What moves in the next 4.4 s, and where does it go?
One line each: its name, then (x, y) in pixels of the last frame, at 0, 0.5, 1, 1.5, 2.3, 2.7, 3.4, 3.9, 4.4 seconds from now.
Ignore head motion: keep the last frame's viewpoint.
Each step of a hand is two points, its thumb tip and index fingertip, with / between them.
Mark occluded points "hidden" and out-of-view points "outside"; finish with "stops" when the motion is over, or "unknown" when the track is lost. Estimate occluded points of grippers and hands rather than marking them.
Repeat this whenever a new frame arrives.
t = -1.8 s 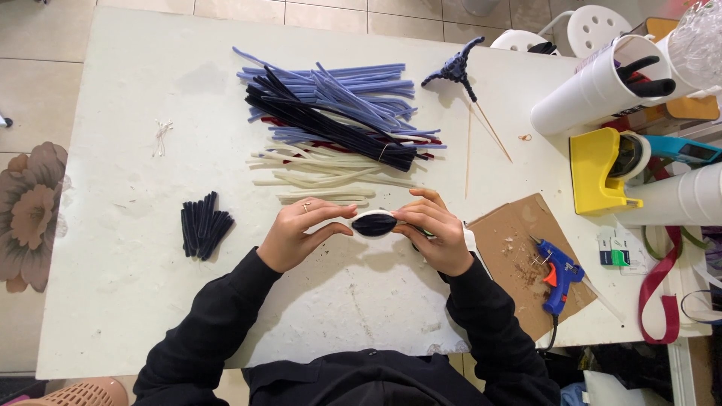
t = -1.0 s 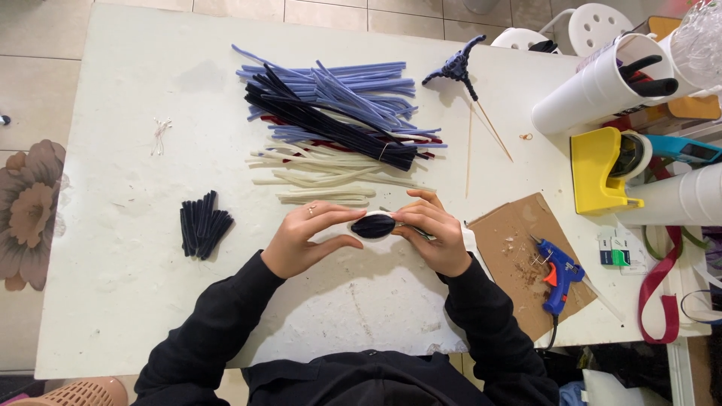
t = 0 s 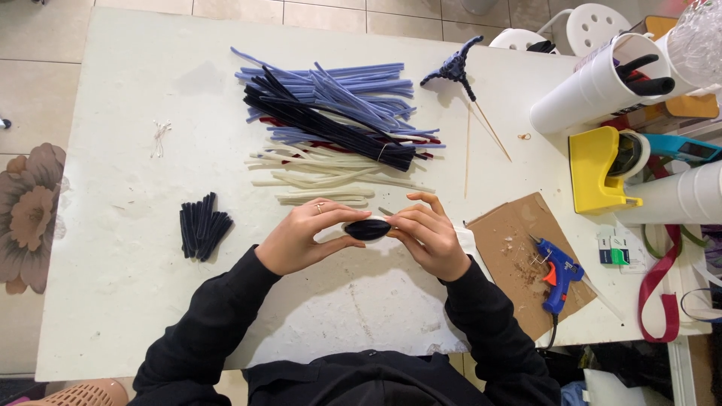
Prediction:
navy and white pipe cleaner petal: (368, 229) (361, 234) (363, 223) (365, 218) (375, 187) (363, 186) (221, 131) (245, 141) (245, 141)
left hand: (361, 243)/(368, 217) (368, 246)/(377, 223) (343, 233)/(349, 195) (343, 224)/(353, 210) (371, 222)/(376, 201) (372, 195)/(378, 201) (227, 155)/(213, 143) (199, 179)/(188, 157) (194, 224)/(175, 209)
right hand: (387, 229)/(385, 221) (380, 234)/(377, 227) (382, 230)/(382, 219) (388, 232)/(389, 224) (393, 202)/(392, 198) (391, 203)/(381, 207) (375, 220)/(373, 219) (385, 218)/(381, 219) (383, 223)/(381, 221)

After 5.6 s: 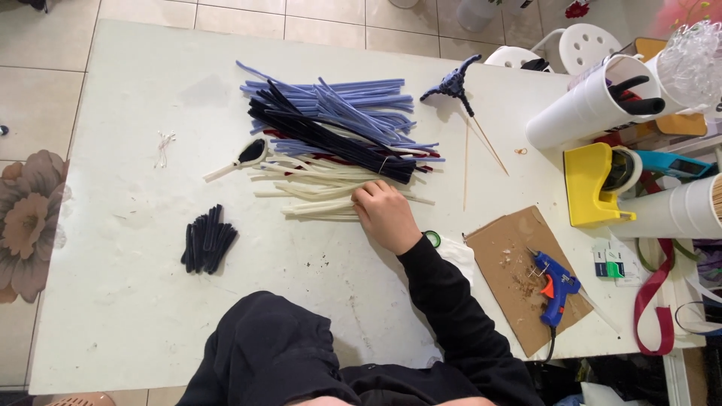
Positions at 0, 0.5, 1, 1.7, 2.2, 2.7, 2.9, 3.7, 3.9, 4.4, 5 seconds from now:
folded white pipe cleaner: (338, 203) (370, 205) (349, 229) (346, 222) (351, 232) (362, 234) (391, 228) (404, 231) (393, 245) (372, 228) (361, 222)
right hand: (356, 207)/(358, 203) (388, 233)/(377, 221) (373, 259)/(364, 253) (367, 248)/(356, 242) (375, 264)/(366, 259) (369, 237)/(358, 246) (391, 230)/(380, 229) (398, 226)/(392, 225) (383, 232)/(376, 229) (374, 236)/(366, 240) (383, 237)/(372, 233)

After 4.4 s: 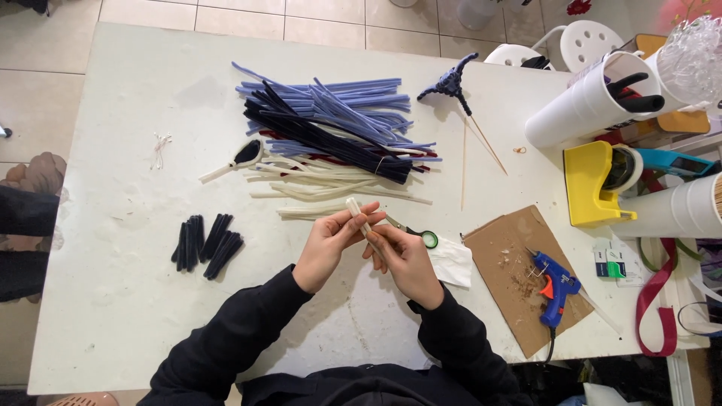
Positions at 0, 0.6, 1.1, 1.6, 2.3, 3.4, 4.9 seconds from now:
folded white pipe cleaner: (365, 226) (354, 220) (346, 214) (343, 213) (343, 214) (401, 234) (378, 237)
short folded navy pipe cleaner: hidden hidden hidden hidden hidden (262, 231) (352, 230)
left hand: (364, 214)/(378, 203) (343, 199)/(352, 182) (329, 189)/(337, 173) (327, 189)/(336, 176) (339, 195)/(349, 184) (271, 235)/(270, 227) (356, 236)/(355, 226)
right hand: (369, 234)/(361, 238) (377, 235)/(366, 231) (375, 248)/(378, 240) (378, 245)/(378, 242) (356, 232)/(353, 232) (399, 231)/(386, 229) (378, 233)/(372, 238)

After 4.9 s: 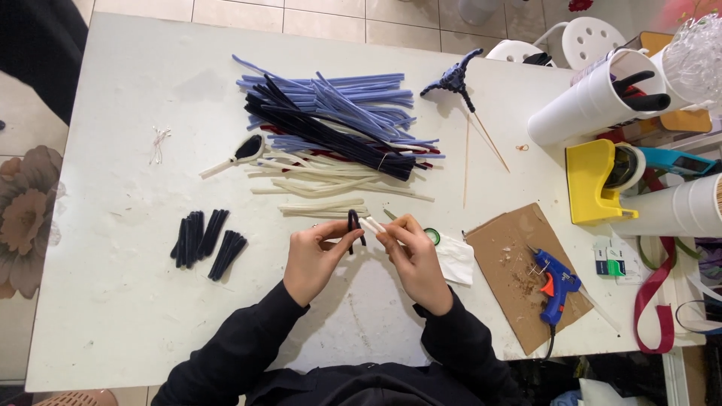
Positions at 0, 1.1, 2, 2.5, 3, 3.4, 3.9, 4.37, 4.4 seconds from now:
folded white pipe cleaner: (381, 235) (395, 198) (415, 204) (420, 201) (509, 196) (468, 206) (423, 213) (377, 235) (378, 237)
short folded navy pipe cleaner: (355, 228) (372, 241) (366, 250) (394, 244) (423, 238) (419, 261) (411, 275) hidden hidden
left hand: (359, 234)/(359, 223) (368, 249)/(367, 249) (374, 251)/(370, 220) (380, 237)/(374, 238) (261, 244)/(255, 237) (228, 254)/(224, 254) (214, 241)/(198, 230) (298, 222)/(285, 216) (305, 222)/(291, 217)
right hand: (382, 231)/(375, 236) (405, 181)/(392, 174) (446, 174)/(432, 165) (457, 190)/(441, 178) (516, 197)/(491, 188) (476, 199)/(452, 203) (426, 207)/(406, 215) (372, 240)/(365, 239) (371, 242)/(364, 242)

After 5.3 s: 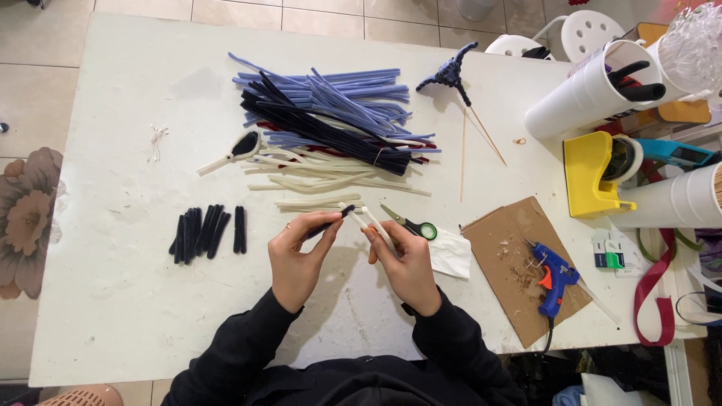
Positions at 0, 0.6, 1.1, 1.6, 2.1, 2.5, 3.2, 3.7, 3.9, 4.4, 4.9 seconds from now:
folded white pipe cleaner: (378, 231) (388, 212) (415, 191) (423, 193) (414, 191) (468, 193) (441, 190) (366, 223) (370, 220) (387, 214) (379, 220)
short folded navy pipe cleaner: hidden (374, 265) (391, 254) (391, 244) (390, 236) (390, 229) (406, 254) (390, 272) (383, 279) (396, 283) hidden
short folded navy pipe cleaner: (332, 220) (362, 235) (367, 251) (379, 239) hidden hidden (396, 235) hidden hidden hidden hidden
short folded navy pipe cleaner: (219, 235) (219, 235) (219, 235) (219, 235) (219, 235) (219, 235) (222, 217) (339, 227) (348, 229) (336, 215) (340, 209)
left hand: (340, 224)/(339, 218) (363, 237)/(368, 237) (369, 257)/(370, 255) (382, 243)/(382, 245) (374, 238)/(369, 241) (340, 251)/(337, 252) (224, 230)/(222, 224) (342, 238)/(341, 218) (350, 232)/(349, 219) (347, 213)/(349, 204) (348, 208)/(351, 192)
right hand: (369, 233)/(363, 234) (391, 193)/(374, 197) (437, 163)/(423, 162) (447, 170)/(435, 168) (407, 193)/(389, 186) (461, 186)/(445, 178) (433, 191)/(415, 194) (345, 237)/(343, 228) (348, 238)/(348, 231) (379, 219)/(365, 219) (374, 224)/(371, 223)

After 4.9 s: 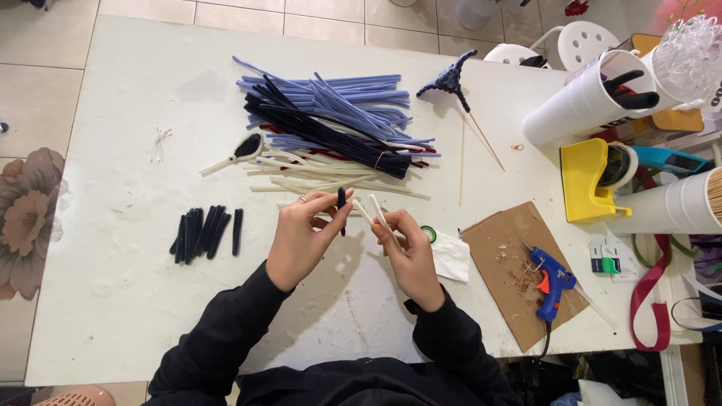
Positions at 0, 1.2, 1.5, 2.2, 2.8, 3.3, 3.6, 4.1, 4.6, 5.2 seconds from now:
folded white pipe cleaner: (379, 222) (403, 181) (421, 173) (441, 188) (437, 179) (440, 186) (425, 185) (412, 183) (398, 189) (412, 198)
short folded navy pipe cleaner: hidden (384, 251) (398, 237) (379, 236) (395, 230) (387, 215) (388, 232) (386, 217) (378, 214) hidden
short folded navy pipe cleaner: hidden hidden (381, 234) (361, 223) (377, 220) (367, 227) (362, 230) (363, 227) (364, 224) hidden
short folded navy pipe cleaner: (342, 210) (371, 224) (375, 225) (351, 219) (365, 228) (357, 224) (359, 228) (364, 215) (361, 212) hidden
left hand: (349, 210)/(352, 194) (366, 232)/(373, 209) (366, 237)/(376, 218) (370, 215)/(378, 207) (367, 219)/(376, 218) (373, 218)/(379, 213) (373, 220)/(379, 215) (366, 213)/(373, 210) (380, 226)/(373, 196) (381, 210)/(381, 194)
right hand: (374, 226)/(371, 225) (408, 169)/(393, 165) (438, 154)/(425, 148) (391, 209)/(389, 194) (398, 201)/(409, 193) (389, 208)/(398, 199) (386, 200)/(397, 206) (390, 196)/(389, 186) (383, 202)/(386, 191) (385, 197)/(390, 196)

